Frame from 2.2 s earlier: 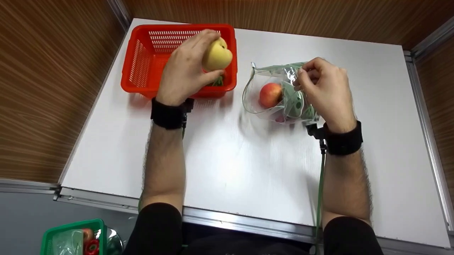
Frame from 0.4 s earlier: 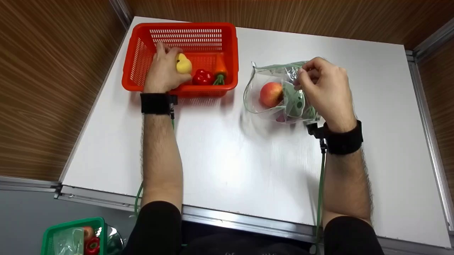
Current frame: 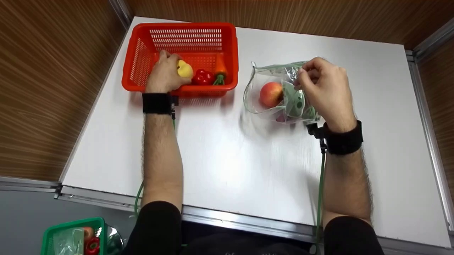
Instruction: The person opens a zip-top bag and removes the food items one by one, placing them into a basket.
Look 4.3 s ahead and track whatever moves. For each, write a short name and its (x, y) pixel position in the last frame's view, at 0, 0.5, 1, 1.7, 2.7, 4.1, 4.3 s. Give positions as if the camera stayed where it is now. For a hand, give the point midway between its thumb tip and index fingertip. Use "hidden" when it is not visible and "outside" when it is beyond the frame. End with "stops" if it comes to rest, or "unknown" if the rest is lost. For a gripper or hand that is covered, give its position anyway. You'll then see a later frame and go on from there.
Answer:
red apple: (271, 94) (271, 94) (271, 94) (271, 94) (274, 99) (267, 93) (256, 84)
left hand: (190, 68) (190, 69) (190, 68) (216, 59) (282, 95) (274, 92) (264, 83)

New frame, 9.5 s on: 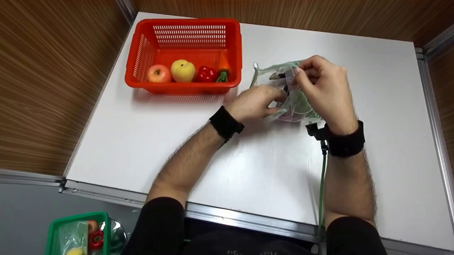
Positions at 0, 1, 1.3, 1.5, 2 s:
purple sweet potato: (287, 115) (283, 104) (282, 101) (281, 98) (277, 94)
left hand: (288, 107) (284, 110) (280, 101) (277, 96) (269, 84)
right hand: (299, 70) (299, 70) (304, 68) (307, 67) (309, 67)

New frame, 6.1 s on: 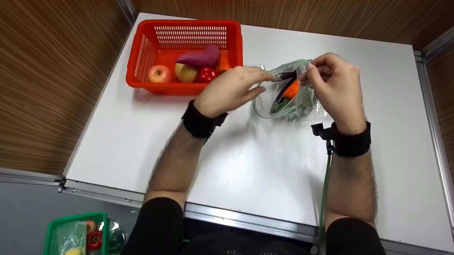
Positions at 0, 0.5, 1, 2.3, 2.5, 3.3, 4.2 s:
orange carrot with green top: (291, 90) (291, 90) (285, 96) (285, 95) (285, 94) (285, 86) (250, 56)
clear zip-top bag with green print: (289, 90) (289, 91) (289, 94) (290, 93) (291, 92) (297, 90) (299, 88)
left hand: (274, 83) (289, 102) (284, 102) (274, 96) (277, 93) (276, 80) (227, 47)
right hand: (310, 67) (300, 70) (294, 73) (305, 68) (310, 67) (324, 62) (328, 59)

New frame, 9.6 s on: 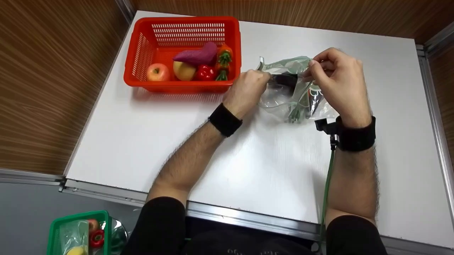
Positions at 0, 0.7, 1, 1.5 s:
dark purple eggplant: (283, 81) (272, 81) (273, 74) (260, 59)
left hand: (266, 82) (267, 69) (263, 64) (238, 50)
right hand: (313, 63) (317, 60) (320, 59) (323, 57)

